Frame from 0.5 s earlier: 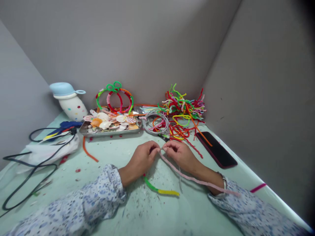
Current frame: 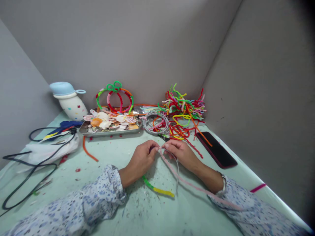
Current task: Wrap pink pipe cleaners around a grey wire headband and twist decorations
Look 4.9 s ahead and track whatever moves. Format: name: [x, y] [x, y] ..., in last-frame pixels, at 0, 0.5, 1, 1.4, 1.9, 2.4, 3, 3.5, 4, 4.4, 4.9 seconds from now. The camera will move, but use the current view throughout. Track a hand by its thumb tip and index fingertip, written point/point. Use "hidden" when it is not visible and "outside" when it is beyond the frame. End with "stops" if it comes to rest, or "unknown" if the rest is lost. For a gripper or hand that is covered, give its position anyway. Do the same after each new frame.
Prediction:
long light pink pipe cleaner: [194, 187] [194, 192] [194, 192] [195, 192] [189, 158] [200, 176] [194, 184] [193, 178] [174, 150] [189, 156] [191, 157]
right hand: [164, 146]/[162, 150] [163, 152]/[162, 152] [164, 152]/[163, 154] [164, 152]/[164, 155] [163, 149]/[162, 146] [162, 149]/[163, 151] [160, 151]/[162, 153] [162, 154]/[162, 155] [167, 146]/[165, 142] [161, 151]/[160, 149] [163, 150]/[161, 150]

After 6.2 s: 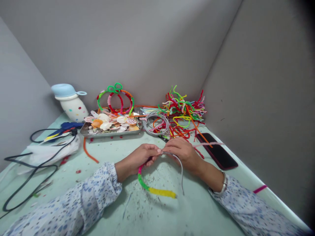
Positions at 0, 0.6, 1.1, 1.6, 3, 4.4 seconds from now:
grey wire headband with colorful wrapping: [141, 181] [145, 173] [146, 183] stops
long light pink pipe cleaner: [193, 146] [181, 131] [179, 142] [177, 137] [187, 132] [195, 146]
left hand: [163, 152]/[160, 155] [156, 140]/[152, 145] [162, 149]/[160, 153] [161, 151]/[162, 153] [162, 149]/[164, 153] [159, 150]/[160, 155]
right hand: [166, 152]/[162, 153] [169, 141]/[167, 143] [163, 147]/[163, 154] [163, 146]/[165, 150] [163, 146]/[163, 149] [164, 152]/[160, 153]

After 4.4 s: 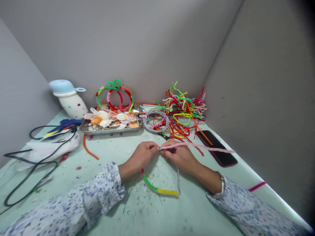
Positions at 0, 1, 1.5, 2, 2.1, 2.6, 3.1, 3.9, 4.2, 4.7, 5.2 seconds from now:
long light pink pipe cleaner: [195, 145] [195, 179] [194, 175] [194, 178] [194, 178] [194, 178] [193, 179] [192, 179] [192, 179] [193, 171] [198, 169]
left hand: [159, 148]/[160, 153] [159, 150]/[160, 154] [161, 146]/[159, 152] [162, 146]/[159, 152] [162, 146]/[159, 152] [161, 146]/[159, 151] [160, 146]/[159, 151] [159, 147]/[160, 150] [159, 147]/[160, 149] [158, 144]/[158, 148] [158, 141]/[158, 145]

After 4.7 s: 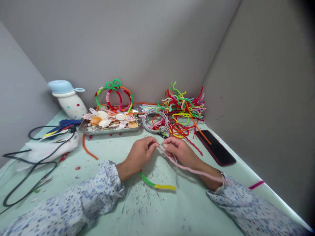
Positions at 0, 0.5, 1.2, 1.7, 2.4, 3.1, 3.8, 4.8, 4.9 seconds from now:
long light pink pipe cleaner: [192, 170] [197, 168] [172, 149] [182, 152] [184, 152] [197, 153] [186, 137] [185, 125] [188, 126]
left hand: [157, 144]/[158, 148] [157, 141]/[157, 145] [159, 141]/[159, 147] [161, 144]/[160, 151] [161, 147]/[160, 150] [159, 151]/[159, 153] [156, 142]/[156, 144] [164, 146]/[164, 151] [163, 146]/[164, 151]
right hand: [163, 146]/[163, 147] [165, 145]/[164, 147] [165, 145]/[163, 145] [162, 147]/[160, 145] [162, 148]/[160, 148] [165, 150]/[163, 152] [172, 139]/[171, 137] [164, 142]/[165, 147] [163, 142]/[165, 147]

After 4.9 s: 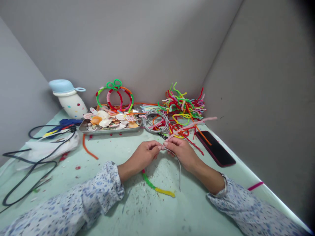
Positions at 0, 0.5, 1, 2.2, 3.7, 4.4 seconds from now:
long light pink pipe cleaner: [188, 127] [188, 125] [194, 131] [191, 130] [195, 141] [197, 145]
right hand: [163, 142]/[164, 147] [164, 144]/[164, 148] [163, 144]/[162, 146] [162, 146]/[162, 147] [163, 148]/[161, 149] [164, 150]/[161, 150]

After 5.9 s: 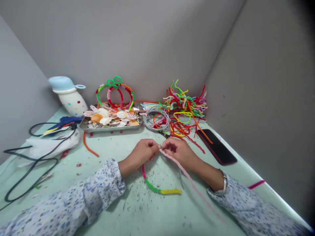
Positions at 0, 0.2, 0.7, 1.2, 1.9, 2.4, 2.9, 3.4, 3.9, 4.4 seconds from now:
grey wire headband with colorful wrapping: [147, 182] [147, 182] [149, 182] [149, 181] [149, 183] [148, 182] [147, 179] [147, 179] [154, 167] [167, 149]
long light pink pipe cleaner: [188, 176] [186, 181] [182, 183] [182, 183] [184, 180] [183, 175] [183, 173] [183, 172] [165, 139] [164, 110]
left hand: [162, 146]/[158, 153] [162, 146]/[158, 153] [160, 148]/[160, 151] [160, 147]/[162, 151] [158, 148]/[160, 149] [158, 148]/[160, 149] [158, 148]/[160, 148] [159, 148]/[160, 147] [160, 136]/[160, 143] [167, 139]/[170, 141]
right hand: [165, 150]/[162, 149] [166, 151]/[163, 150] [165, 151]/[164, 149] [165, 149]/[166, 147] [165, 150]/[166, 147] [164, 149]/[165, 146] [165, 148]/[166, 145] [164, 147]/[165, 144] [168, 138]/[171, 138] [169, 138]/[166, 138]

